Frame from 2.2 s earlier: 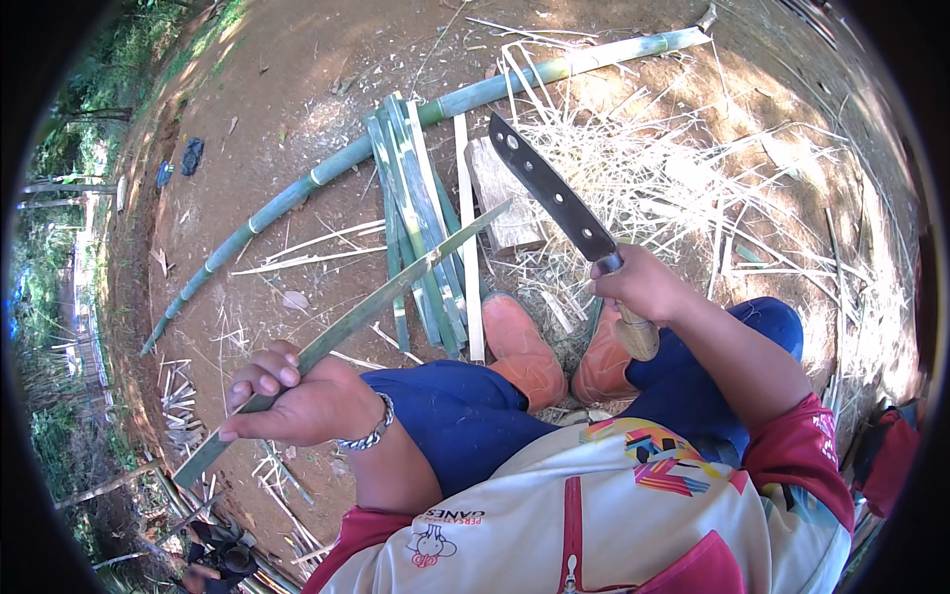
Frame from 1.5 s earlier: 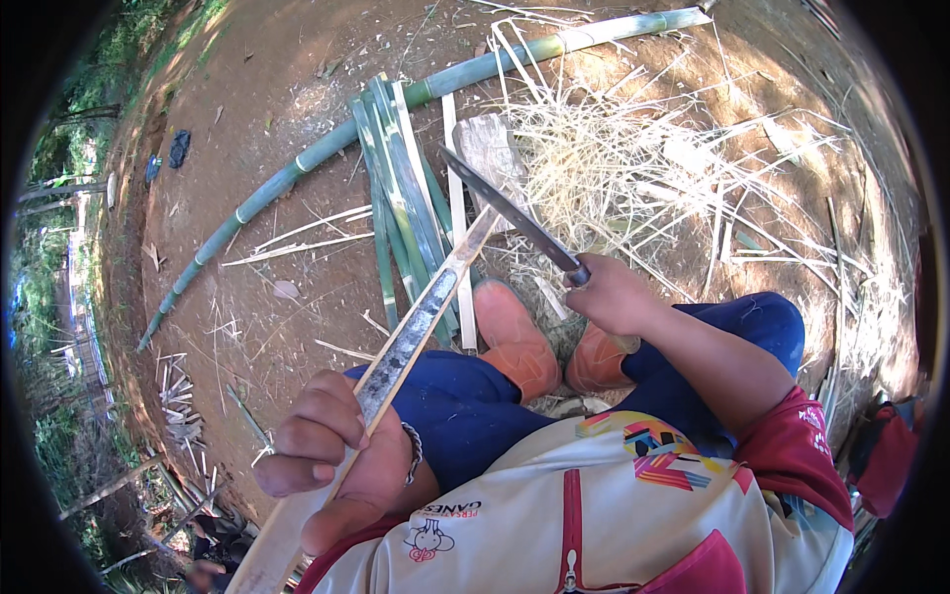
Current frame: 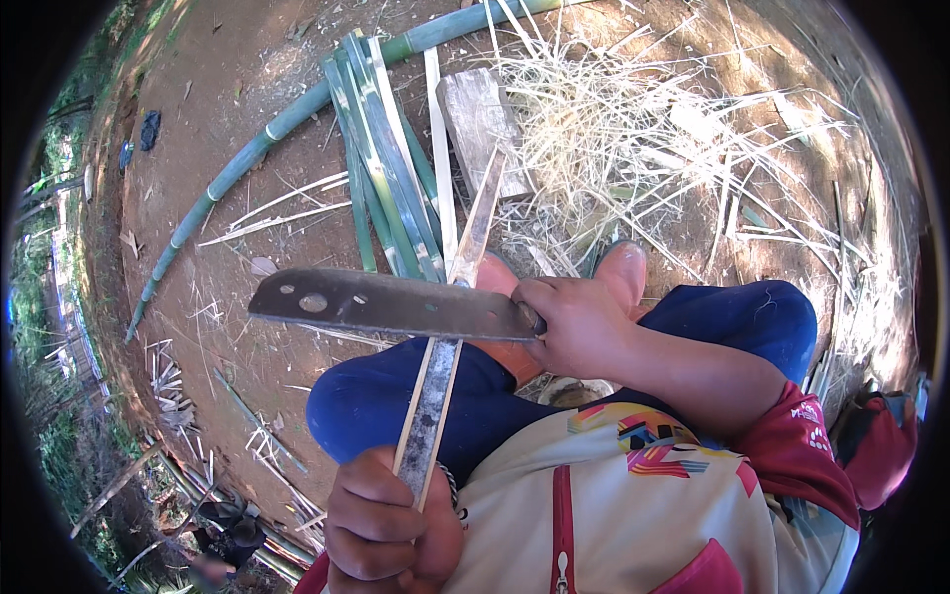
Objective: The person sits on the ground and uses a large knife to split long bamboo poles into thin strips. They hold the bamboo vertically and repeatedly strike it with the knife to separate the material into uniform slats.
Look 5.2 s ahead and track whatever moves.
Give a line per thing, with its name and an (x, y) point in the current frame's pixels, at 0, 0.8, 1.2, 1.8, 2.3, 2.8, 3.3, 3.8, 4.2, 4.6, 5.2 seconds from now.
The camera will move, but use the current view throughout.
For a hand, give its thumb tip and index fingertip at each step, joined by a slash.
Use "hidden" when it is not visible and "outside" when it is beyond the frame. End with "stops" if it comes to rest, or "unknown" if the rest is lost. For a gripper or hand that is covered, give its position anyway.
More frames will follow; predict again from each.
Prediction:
large knife with holes in the blade: (427, 309) (440, 282) (441, 287) (460, 247) (476, 227) (473, 222) (481, 196) (481, 186) (482, 181) (492, 168) (502, 148)
split bamboo strip, green outside and pale inside: (445, 343) (452, 316) (453, 315) (456, 295) (465, 294) (468, 292) (465, 292) (448, 282) (446, 283) (453, 279) (445, 282)
left hand: outside/(406, 584) outside/(404, 583) outside/(406, 582) outside/(406, 584) outside/(412, 578) outside/(416, 577) outside/(414, 577) outside/(391, 579) (398, 583)/(396, 558) (416, 563)/(400, 546) outside/(377, 568)
right hand: (531, 336)/(524, 305) (529, 319)/(529, 297) (534, 309)/(531, 283) (535, 296)/(534, 277) (543, 273)/(542, 258) (544, 271)/(543, 255) (547, 237)/(545, 225) (548, 235)/(548, 223) (546, 227)/(546, 216) (546, 205)/(546, 196) (544, 185)/(550, 175)

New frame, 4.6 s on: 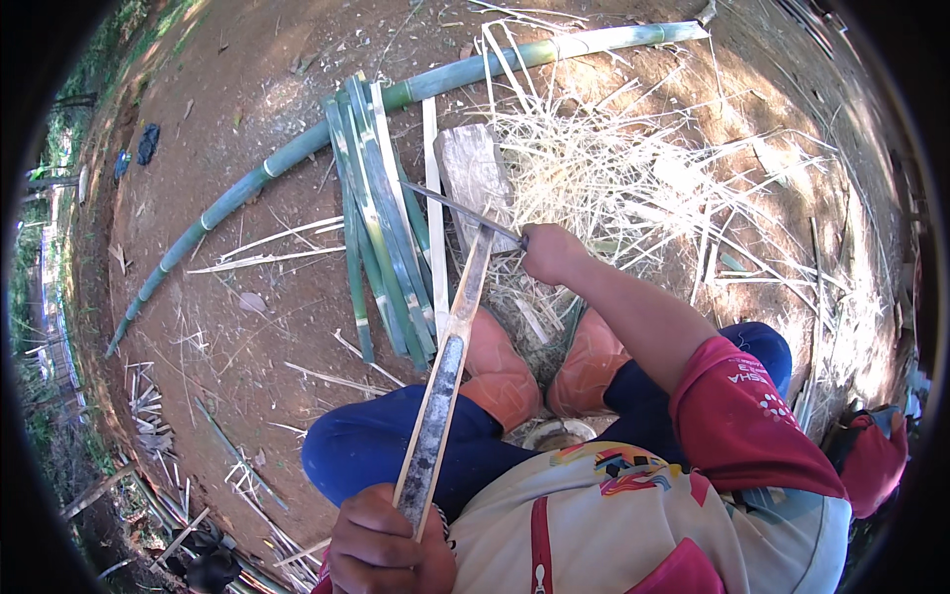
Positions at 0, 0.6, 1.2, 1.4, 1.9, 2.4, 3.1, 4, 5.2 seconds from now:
large knife with holes in the blade: (481, 220) (490, 200) (479, 213) (442, 281) (425, 322) (429, 319) (434, 305) (452, 281) (471, 205)
split bamboo strip, green outside and pale inside: (454, 339) (451, 344) (418, 362) (431, 373) (443, 385) (447, 380) (445, 367) (455, 356) (447, 341)
left hand: outside/(408, 581) outside outside/(358, 577) outside/(391, 583) outside outside outside outside outside/(404, 590)
right hand: (532, 257)/(532, 248) (530, 236)/(535, 226) (523, 266)/(527, 258) (515, 327)/(519, 309) (500, 362)/(502, 333) (496, 365)/(502, 338) (508, 350)/(504, 319) (510, 327)/(512, 311) (515, 252)/(516, 242)

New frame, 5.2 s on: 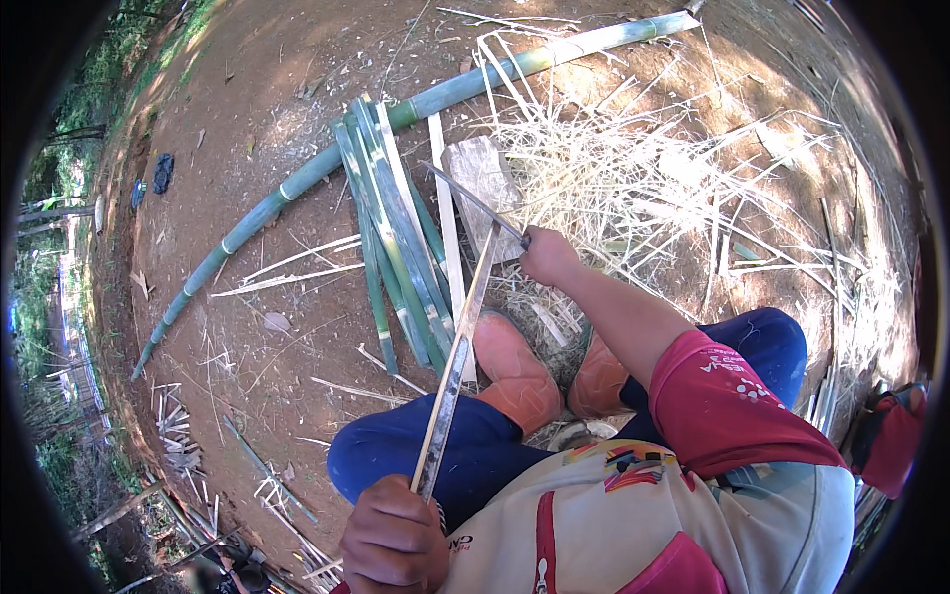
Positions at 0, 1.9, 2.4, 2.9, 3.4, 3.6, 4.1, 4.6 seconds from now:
large knife with holes in the blade: (490, 212) (471, 334) (471, 327) (480, 301) (496, 263) (499, 250) (516, 214) (551, 205)
split bamboo strip, green outside and pale inside: (463, 336) (472, 375) (469, 379) (470, 367) (476, 360) (476, 365) (477, 355) (389, 365)
left hand: (430, 581)/(418, 576) outside/(451, 586) outside/(453, 584) outside/(451, 584) outside/(456, 579) outside/(452, 582) outside/(449, 585) (249, 535)/(280, 498)
right hand: (534, 256)/(535, 246) (562, 353)/(559, 333) (564, 348)/(559, 327) (562, 328)/(560, 309) (570, 296)/(569, 283) (570, 281)/(565, 268) (570, 245)/(566, 236) (558, 253)/(562, 255)

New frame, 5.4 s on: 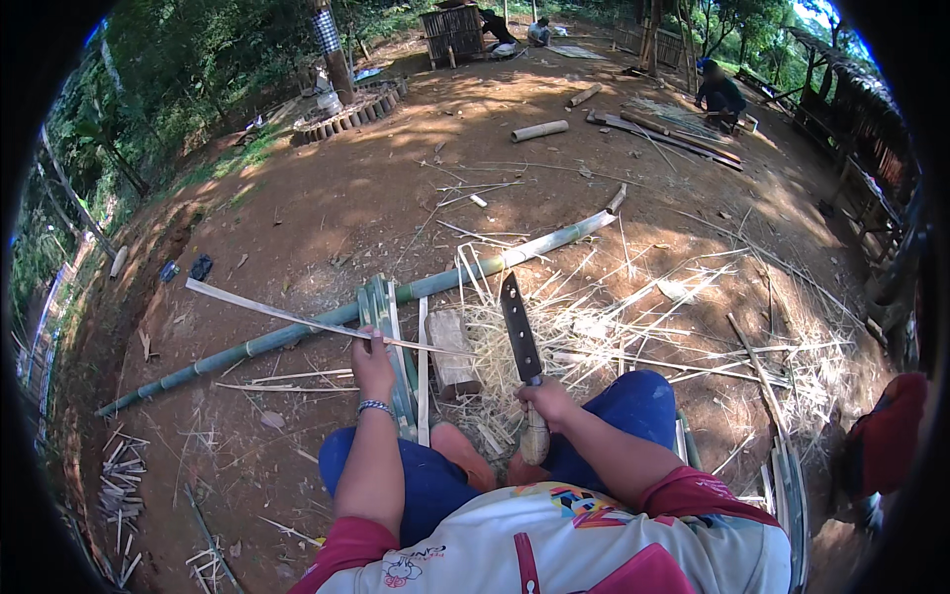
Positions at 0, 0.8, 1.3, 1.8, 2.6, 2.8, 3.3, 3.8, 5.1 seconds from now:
large knife with holes in the blade: (524, 345) (516, 345) (512, 349) (511, 344) (496, 356) (501, 357) (500, 359) (508, 356) (516, 355)
split bamboo strip, green outside and pale inside: (327, 327) (367, 300) (397, 285) (410, 267) (408, 278) (412, 276) (406, 255) (427, 253) (437, 255)
left hand: (369, 331)/(370, 329) (324, 254)/(331, 239) (344, 235)/(363, 208) (369, 231)/(381, 208) (359, 246)/(377, 219) (366, 250)/(380, 225) (405, 261)/(376, 231) (396, 278)/(381, 233) (423, 279)/(410, 239)
right hand: (516, 392)/(520, 395) (504, 432)/(511, 422) (505, 436)/(510, 418) (506, 424)/(509, 410) (497, 439)/(502, 423) (497, 436)/(502, 422) (501, 433)/(505, 424) (505, 419)/(500, 423) (508, 425)/(506, 417)

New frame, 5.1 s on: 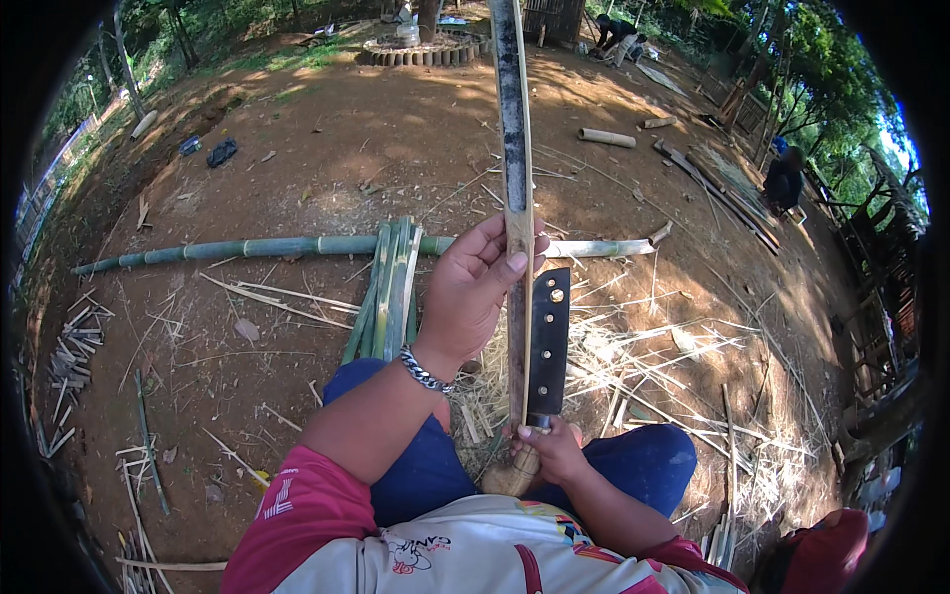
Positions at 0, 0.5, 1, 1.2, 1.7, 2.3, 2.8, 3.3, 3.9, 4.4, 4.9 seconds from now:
large knife with holes in the blade: (548, 361) (583, 345) (563, 339) (553, 355) (561, 351) (602, 313) (702, 211) (600, 338) (640, 293) (649, 287) (668, 268)
split bamboo strip, green outside and pale inside: (520, 230) (559, 234) (608, 288) (604, 301) (606, 297) (632, 262) (623, 293) (629, 282) (668, 238) (680, 234) (623, 309)
left hand: (516, 255)/(509, 203) (546, 281)/(558, 261) (569, 366)/(568, 384) (571, 371)/(564, 395) (567, 361)/(576, 373) (584, 365)/(588, 367) (592, 369)/(604, 342) (582, 376)/(583, 384) (593, 373)/(606, 365) (594, 380)/(599, 379) (590, 378)/(597, 378)
right hand: (516, 430)/(515, 419) (539, 411)/(545, 409) (651, 360)/(661, 338) (648, 358)/(652, 342) (658, 338)/(662, 326) (693, 329)/(697, 313) (754, 294)/(762, 275) (690, 344)/(697, 333) (729, 327)/(735, 311) (734, 316)/(741, 303) (745, 317)/(749, 298)

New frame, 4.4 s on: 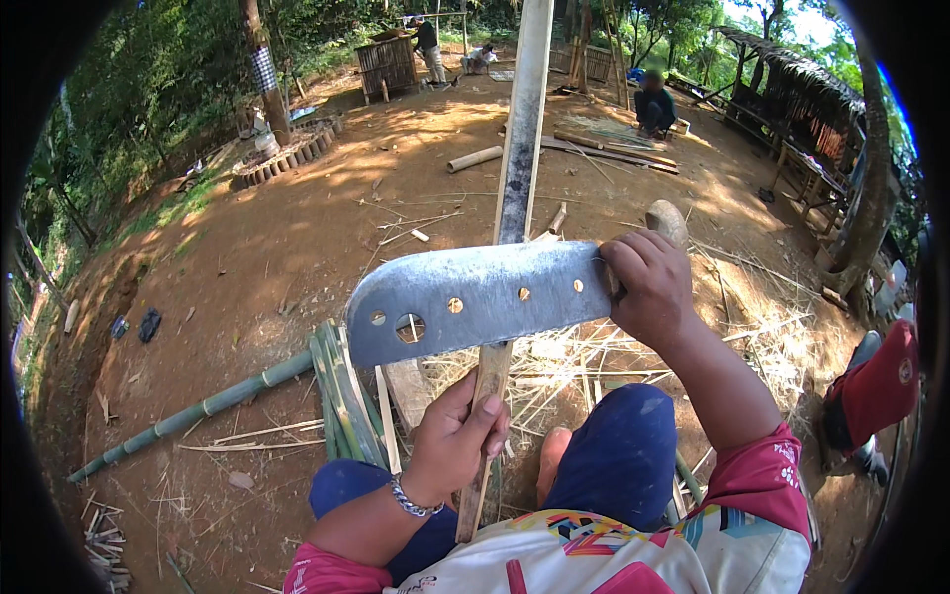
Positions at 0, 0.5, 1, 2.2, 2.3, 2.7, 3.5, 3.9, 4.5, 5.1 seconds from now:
large knife with holes in the blade: (512, 293) (522, 266) (517, 271) (538, 328) (536, 328) (529, 331) (540, 322) (536, 328) (530, 344) (522, 357)
split bamboo strip, green outside and pale inside: (512, 233) (496, 324) (501, 332) (425, 374) (426, 376) (466, 438) (419, 374) (428, 376) (439, 403) (449, 403)
left hand: (497, 396)/(507, 392) (495, 396)/(506, 391) (499, 404)/(507, 400) (415, 341)/(442, 322) (416, 344)/(441, 329) (468, 414)/(471, 420) (339, 367)/(401, 347) (409, 367)/(409, 347) (396, 381)/(407, 373) (388, 419)/(410, 372)
right hand: (609, 269)/(606, 256) (621, 263)/(613, 247) (612, 261)/(608, 244) (527, 385)/(532, 385) (525, 388)/(529, 388) (521, 391)/(526, 391) (529, 380)/(535, 381) (526, 386)/(533, 386) (527, 406)/(531, 402) (531, 419)/(529, 406)

